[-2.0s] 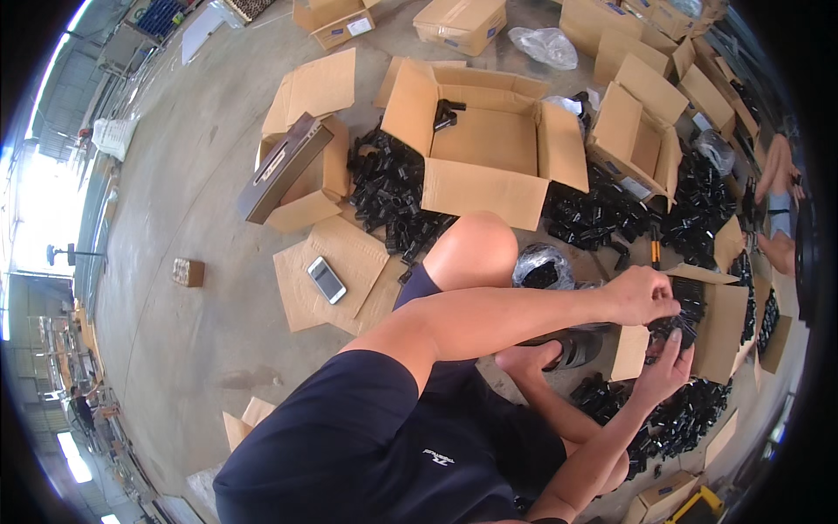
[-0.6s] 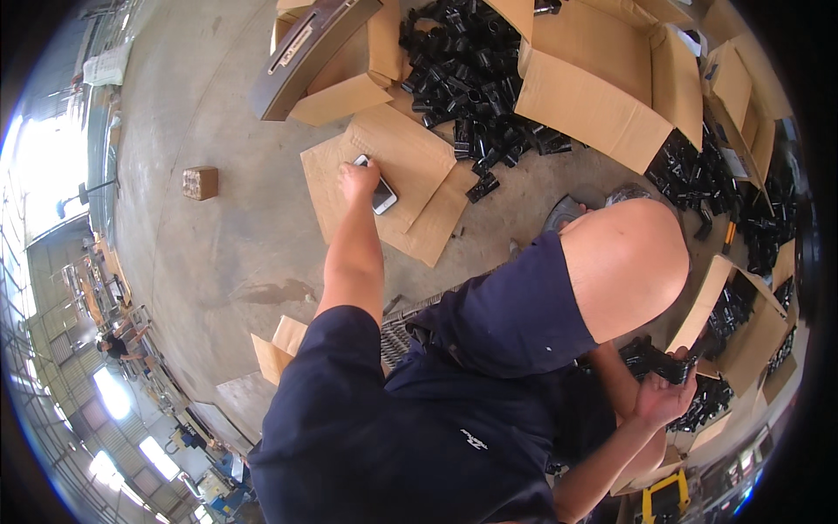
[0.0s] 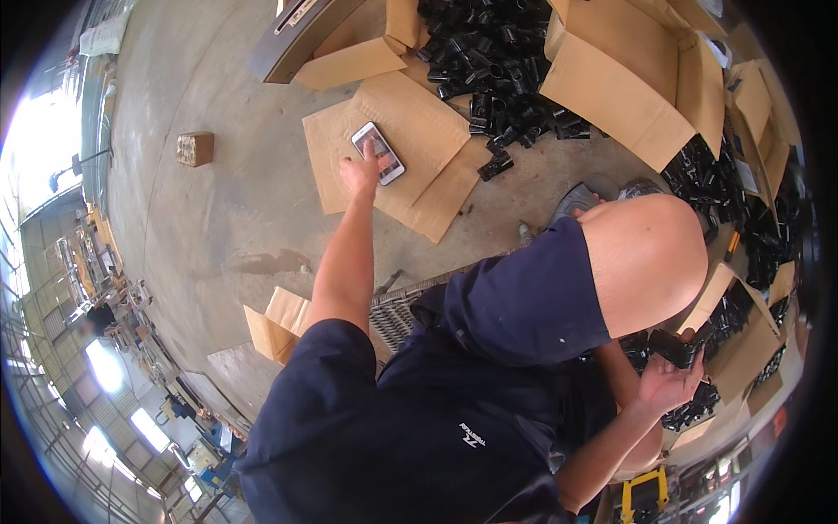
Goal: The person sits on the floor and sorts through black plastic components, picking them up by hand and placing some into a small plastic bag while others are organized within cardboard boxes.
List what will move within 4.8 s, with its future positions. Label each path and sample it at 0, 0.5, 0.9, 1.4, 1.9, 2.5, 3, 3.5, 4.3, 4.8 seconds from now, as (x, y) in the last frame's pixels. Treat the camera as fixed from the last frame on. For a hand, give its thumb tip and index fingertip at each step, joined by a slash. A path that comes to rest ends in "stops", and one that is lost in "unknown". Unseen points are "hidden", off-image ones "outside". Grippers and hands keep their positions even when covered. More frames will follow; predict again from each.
black L-shaped pipe joint: (668, 348) (657, 357) (657, 359) (655, 357) (656, 359) (655, 357) (652, 356) (650, 357) (651, 341) (658, 343)
left hand: (374, 142)/(344, 159) (389, 178)/(384, 192) (392, 177)/(384, 191) (394, 174)/(386, 189) (387, 176)/(366, 166) (404, 202)/(393, 178) (385, 162)/(361, 149) (385, 152)/(352, 142) (374, 130)/(345, 127) (748, 137)/(752, 112)
right hand: (698, 357)/(697, 331) (686, 367)/(683, 345) (684, 369)/(678, 348) (679, 365)/(678, 338) (681, 369)/(678, 343) (680, 367)/(680, 338) (677, 366)/(674, 342) (675, 366)/(669, 344) (671, 343)/(671, 335) (682, 351)/(686, 339)

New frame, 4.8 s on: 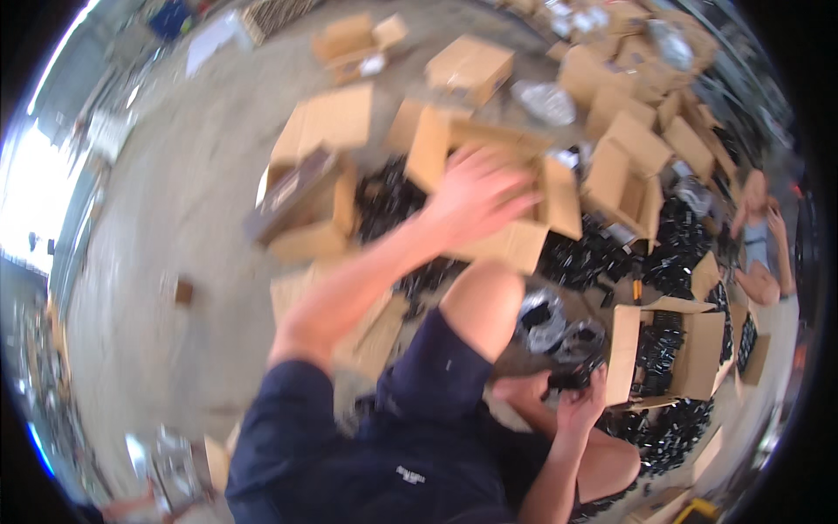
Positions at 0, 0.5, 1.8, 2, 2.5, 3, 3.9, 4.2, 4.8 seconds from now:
black L-shaped pipe joint: (574, 379) (621, 415) (631, 351) (627, 353) (634, 340) (629, 282) (621, 286) (631, 289) (630, 288)
left hand: (531, 199)/(526, 184) (758, 429)/(768, 392) (620, 360)/(627, 346) (617, 362)/(624, 349) (625, 348)/(631, 335) (624, 292)/(625, 280) (615, 291)/(622, 274) (617, 296)/(627, 279) (614, 300)/(627, 283)
right hand: (598, 373)/(597, 364) (633, 419)/(645, 406) (632, 359)/(637, 348) (629, 361)/(633, 349) (643, 350)/(641, 337) (546, 320)/(546, 322) (600, 325)/(603, 320) (644, 315)/(648, 309) (623, 305)/(630, 293)

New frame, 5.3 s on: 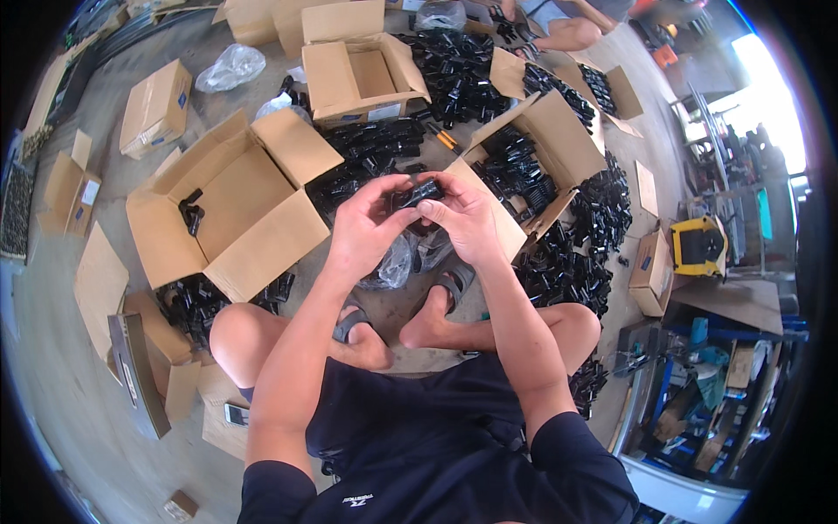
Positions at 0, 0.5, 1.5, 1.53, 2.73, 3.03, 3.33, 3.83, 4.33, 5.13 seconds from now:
black L-shaped pipe joint: (416, 196) (430, 199) (380, 185) (382, 186) (405, 175) (415, 178) (418, 190) (434, 181) stops
left hand: (414, 207)/(410, 187) (414, 218)/(416, 198) (360, 183)/(370, 175) (361, 184)/(371, 176) (391, 174)/(392, 168) (399, 174)/(401, 167) (405, 182)/(407, 176) (424, 182)/(421, 172) stops
right hand: (422, 204)/(421, 176) (423, 208)/(425, 182) (439, 231)/(441, 232) (438, 232)/(439, 232) (429, 224)/(429, 223) (461, 202)/(457, 198) (462, 186)/(458, 175) (446, 185)/(445, 182) (440, 188)/(437, 189) (441, 193)/(435, 195)

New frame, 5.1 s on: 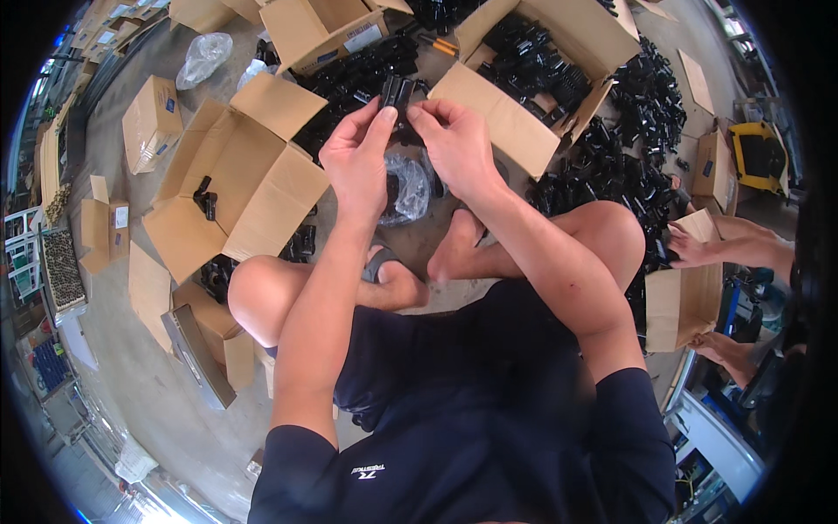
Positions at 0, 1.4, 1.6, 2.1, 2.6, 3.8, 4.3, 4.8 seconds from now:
black L-shaped pipe joint: (397, 101) (375, 113) (377, 108) (372, 109) (374, 107) (385, 102) (392, 101) (493, 121)
left hand: (386, 113)/(382, 101) (360, 114)/(364, 110) (362, 113)/(369, 112) (360, 112)/(369, 109) (361, 111)/(366, 110) (375, 117)/(369, 103) (383, 119)/(378, 107) (391, 124)/(386, 111)
right hand: (413, 112)/(411, 116) (395, 119)/(395, 126) (390, 113)/(397, 115) (389, 115)/(390, 116) (393, 110)/(392, 115) (401, 108)/(395, 119) (406, 113)/(404, 125) (504, 122)/(505, 132)

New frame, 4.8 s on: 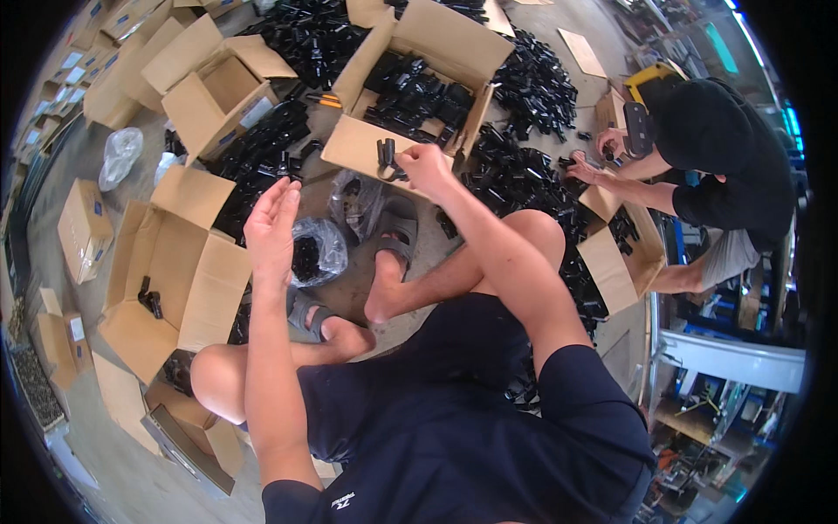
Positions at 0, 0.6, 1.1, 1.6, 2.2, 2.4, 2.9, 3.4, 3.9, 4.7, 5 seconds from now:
black L-shaped joint half: (152, 301) (152, 301) (152, 301) (155, 296) (147, 271) (180, 273) (272, 226) (260, 215) (293, 253) (305, 254) (302, 250)
black L-shaped joint half: (312, 147) (312, 147) (312, 147) (312, 147) (312, 147) (312, 147) (322, 146) (276, 187) (280, 241) stops
left hand: (296, 192)/(290, 179) (278, 209)/(282, 199) (225, 236)/(228, 237) (167, 292)/(156, 290) (144, 273)/(142, 266) (173, 271)/(180, 258) (262, 227)/(275, 225) (254, 214)/(264, 205) (293, 245)/(296, 228) (306, 250)/(308, 230) (303, 246)/(304, 226)
right hand: (400, 158)/(404, 167) (508, 165)/(516, 163) (322, 248)/(330, 243) (375, 227)/(378, 220) (356, 208)/(356, 198) (342, 188)/(346, 177) (330, 165)/(339, 167) (309, 185)/(311, 166) (302, 233)/(294, 200) (319, 231)/(306, 204) (317, 223)/(306, 197)

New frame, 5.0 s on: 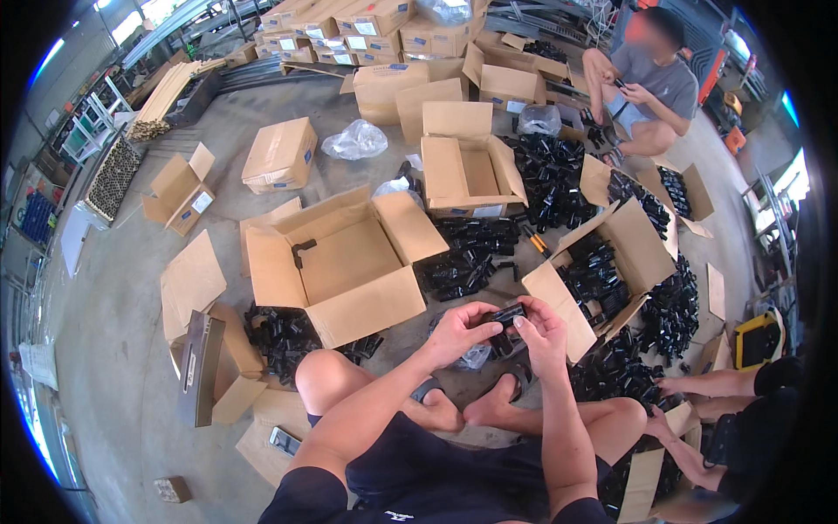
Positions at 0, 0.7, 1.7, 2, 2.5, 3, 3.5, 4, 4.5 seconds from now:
black L-shaped joint half: (501, 327) (462, 279) (457, 274) (457, 279) (457, 279) (459, 285) (475, 292) (480, 294) (470, 283)
black L-shaped joint half: (507, 316) (460, 276) (467, 277) (466, 282) (466, 281) (465, 286) (479, 290) (482, 291) (471, 280)
left hand: (498, 326)/(502, 314) (463, 291)/(455, 275) (464, 292)/(459, 270) (465, 294)/(461, 273) (464, 296)/(460, 275) (468, 300)/(461, 281) (476, 305)/(476, 285) (475, 305)/(475, 290) (459, 288)/(461, 280)
right hand: (516, 318)/(519, 297) (499, 323)/(501, 323) (489, 288)/(492, 279) (479, 288)/(480, 281) (476, 290)/(478, 285) (482, 287)/(489, 263) (489, 294)/(488, 280) (485, 295)/(485, 282) (512, 314)/(513, 314)

